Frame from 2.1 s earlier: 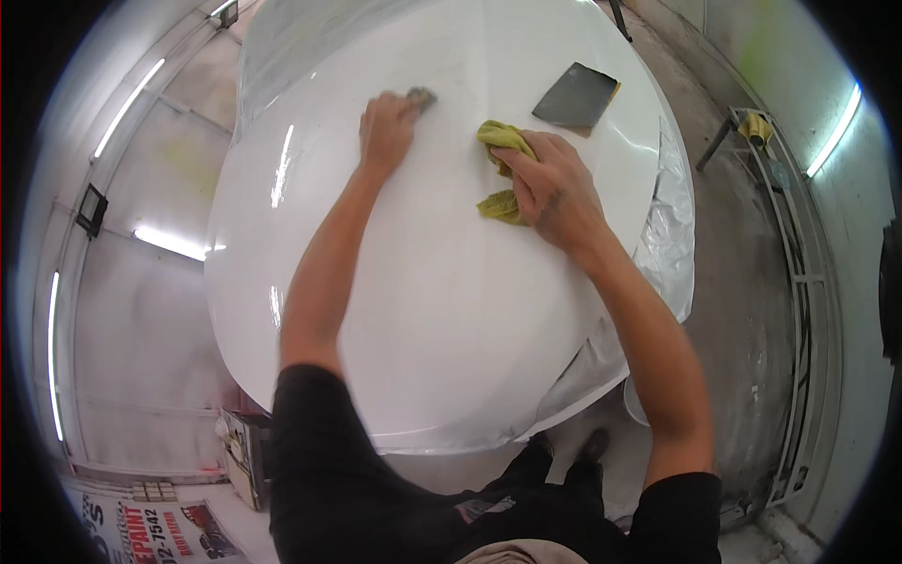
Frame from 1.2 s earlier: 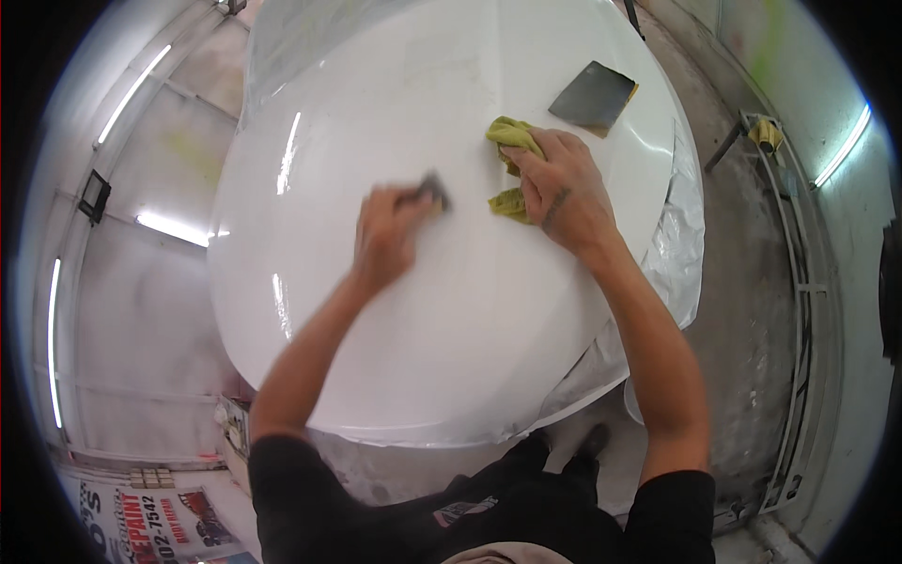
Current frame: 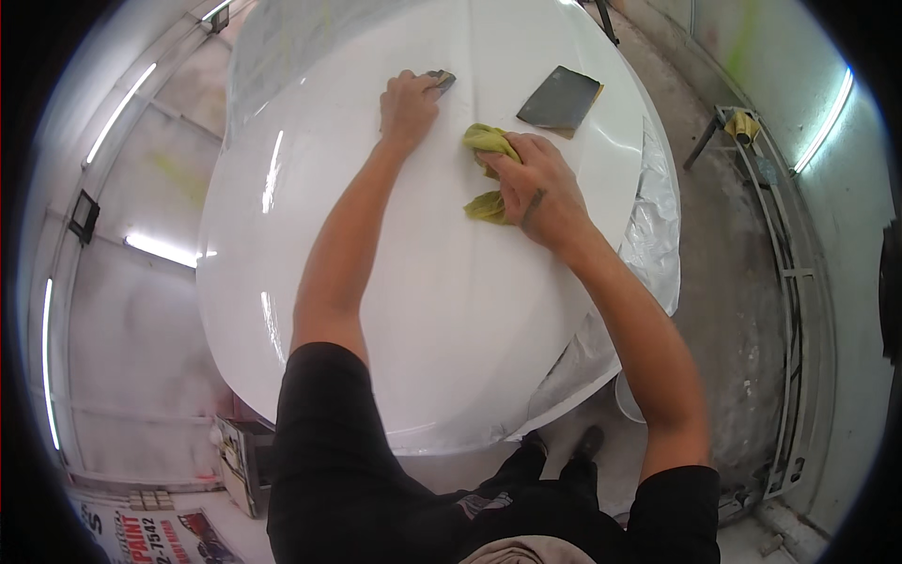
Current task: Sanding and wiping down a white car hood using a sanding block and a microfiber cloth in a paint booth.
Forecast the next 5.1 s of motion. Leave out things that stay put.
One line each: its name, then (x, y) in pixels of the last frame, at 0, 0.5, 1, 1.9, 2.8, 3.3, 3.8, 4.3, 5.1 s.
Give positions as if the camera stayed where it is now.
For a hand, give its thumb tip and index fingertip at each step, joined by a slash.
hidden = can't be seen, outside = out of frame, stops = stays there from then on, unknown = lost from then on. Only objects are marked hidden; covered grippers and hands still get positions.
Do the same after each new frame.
dark sanding block: (438, 82) (401, 105) (380, 125) (366, 255) (352, 201) (335, 187) (323, 169) (323, 148) (357, 229)
yellow-green microfiber cloth: (489, 164) (492, 168) (494, 167) (509, 166) (510, 168) (506, 171) (501, 172) (497, 171) (505, 167)
left hand: (449, 98)/(449, 92) (406, 126)/(408, 120) (376, 143)/(378, 138) (361, 260)/(367, 246) (348, 220)/(349, 212) (333, 206)/(335, 199) (322, 185)/(321, 185) (327, 165)/(325, 165) (352, 234)/(355, 224)
right hand: (515, 179)/(503, 161) (513, 186)/(502, 164) (514, 188)/(496, 161) (536, 183)/(519, 165) (528, 181)/(517, 170) (526, 179)/(516, 167) (522, 180)/(508, 164) (517, 183)/(508, 170) (528, 181)/(514, 166)

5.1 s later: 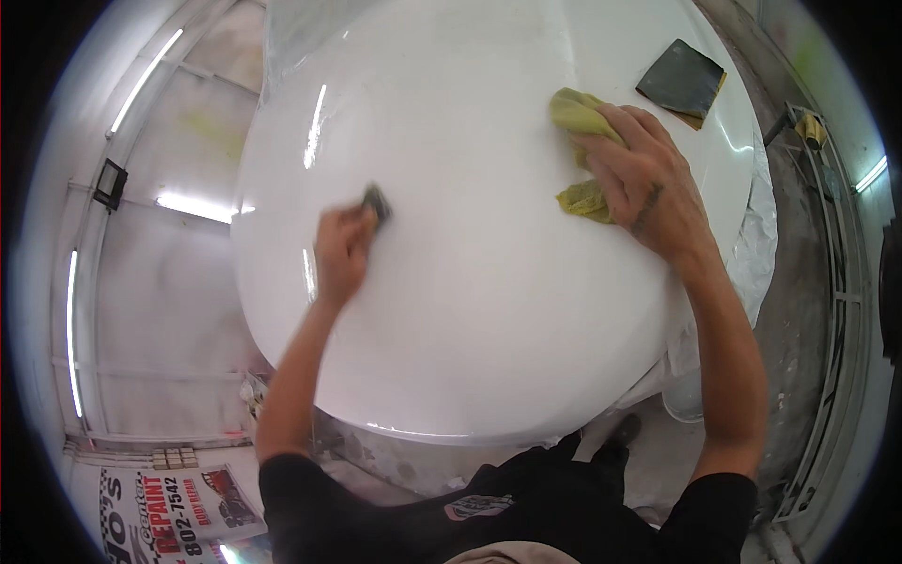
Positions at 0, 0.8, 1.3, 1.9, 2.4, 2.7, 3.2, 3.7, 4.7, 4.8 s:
dark sanding block: (375, 207) (383, 90) (403, 82) (437, 111) (442, 82) (455, 118) (502, 143) (526, 158) (483, 331) (468, 153)
yellow-green microfiber cloth: (582, 144) (569, 147) (571, 148) (581, 155) (578, 151) (596, 147) (616, 145) (631, 142) (611, 154) (606, 155)
left hand: (369, 213)/(373, 201) (387, 110)/(385, 105) (400, 91)/(404, 86) (432, 133)/(434, 124) (442, 104)/(442, 99) (444, 130)/(445, 124) (483, 154)/(496, 145) (500, 166)/(517, 150) (481, 308)/(496, 302) (442, 182)/(453, 169)
right hand: (610, 165)/(594, 144) (594, 175)/(586, 155) (593, 176)/(584, 156) (605, 179)/(597, 167) (598, 176)/(591, 160) (606, 160)/(598, 141) (622, 147)/(610, 128) (628, 142)/(616, 124) (628, 145)/(614, 124) (604, 146)/(591, 125)

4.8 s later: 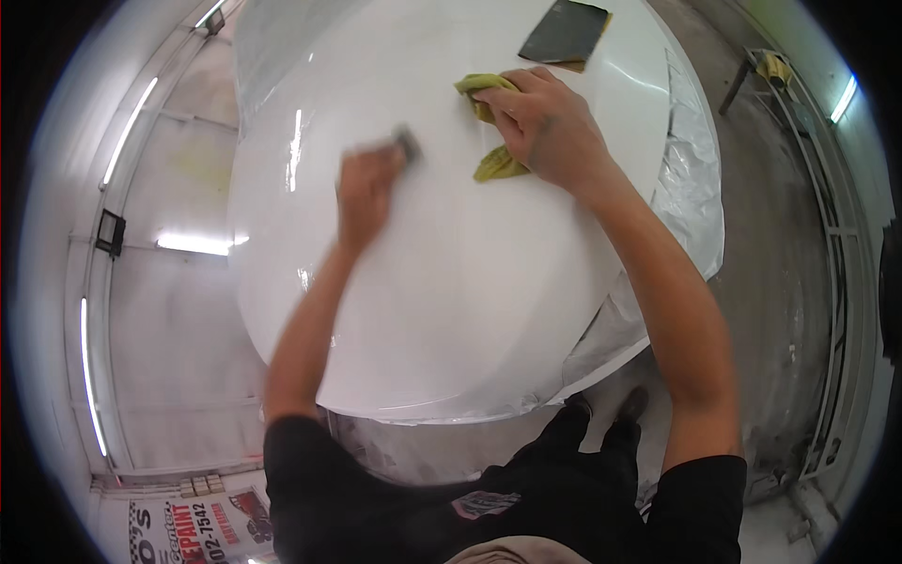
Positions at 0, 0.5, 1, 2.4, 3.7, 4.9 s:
dark sanding block: (404, 145) (398, 213) (393, 238) (265, 283) stops
yellow-green microfiber cloth: (488, 116) (488, 118) (488, 120) (525, 138) (515, 102) (515, 102)
left hand: (388, 174)/(394, 161) (383, 226)/(393, 213) (379, 242)/(386, 233) (270, 289)/(262, 281) stops
right hand: (498, 110)/(481, 95) (504, 118)/(487, 106) (509, 126)/(489, 112) (433, 72)/(464, 60) (294, 193)/(302, 150) (293, 274)/(296, 226)

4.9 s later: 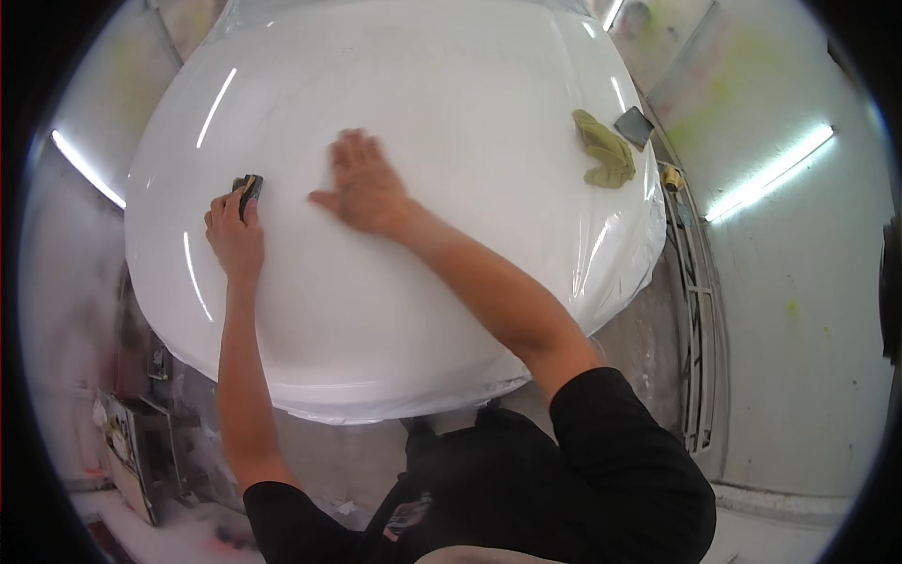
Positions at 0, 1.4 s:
dark sanding block: (248, 192) (223, 190)
left hand: (254, 202)/(247, 188) (223, 201)/(220, 189)
right hand: (318, 195)/(343, 144) (398, 195)/(407, 149)

